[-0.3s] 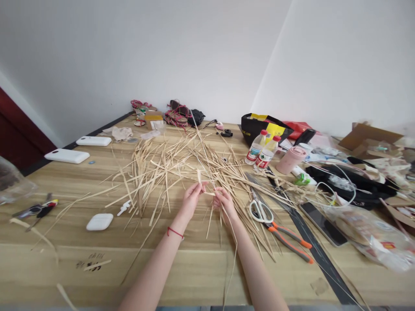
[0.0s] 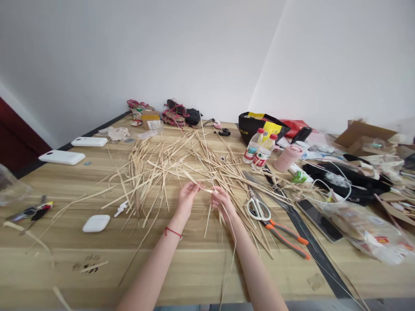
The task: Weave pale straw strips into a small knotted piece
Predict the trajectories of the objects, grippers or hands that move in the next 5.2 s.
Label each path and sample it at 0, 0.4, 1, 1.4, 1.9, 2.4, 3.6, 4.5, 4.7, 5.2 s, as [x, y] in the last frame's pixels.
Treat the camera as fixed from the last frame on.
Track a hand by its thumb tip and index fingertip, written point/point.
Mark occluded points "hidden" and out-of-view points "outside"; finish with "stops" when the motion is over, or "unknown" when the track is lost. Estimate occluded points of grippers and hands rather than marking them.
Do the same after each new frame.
knotted piece of pale straw strips: [211, 190] [206, 191] [202, 196] [207, 192] [208, 190] [207, 190] [206, 193] [203, 194] [205, 195] [205, 197]
left hand: [200, 186]/[199, 183] [197, 185]/[195, 185] [199, 184]/[201, 189] [206, 190]/[205, 182] [205, 191]/[203, 183] [203, 189]/[201, 185] [201, 189]/[198, 187] [196, 185]/[194, 190] [202, 188]/[201, 192] [204, 189]/[203, 193]
right hand: [214, 194]/[214, 191] [212, 195]/[210, 197] [207, 198]/[206, 199] [212, 194]/[211, 195] [212, 192]/[213, 191] [210, 194]/[211, 190] [211, 193]/[209, 193] [209, 194]/[209, 198] [210, 192]/[209, 195] [210, 194]/[207, 189]

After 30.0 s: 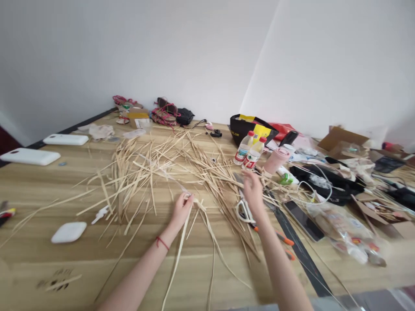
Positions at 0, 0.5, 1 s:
left hand: [195, 197]/[193, 199] [196, 198]/[192, 193] [204, 206]/[203, 194]
right hand: [243, 179]/[240, 172] [195, 203]/[193, 199] [208, 197]/[206, 193]

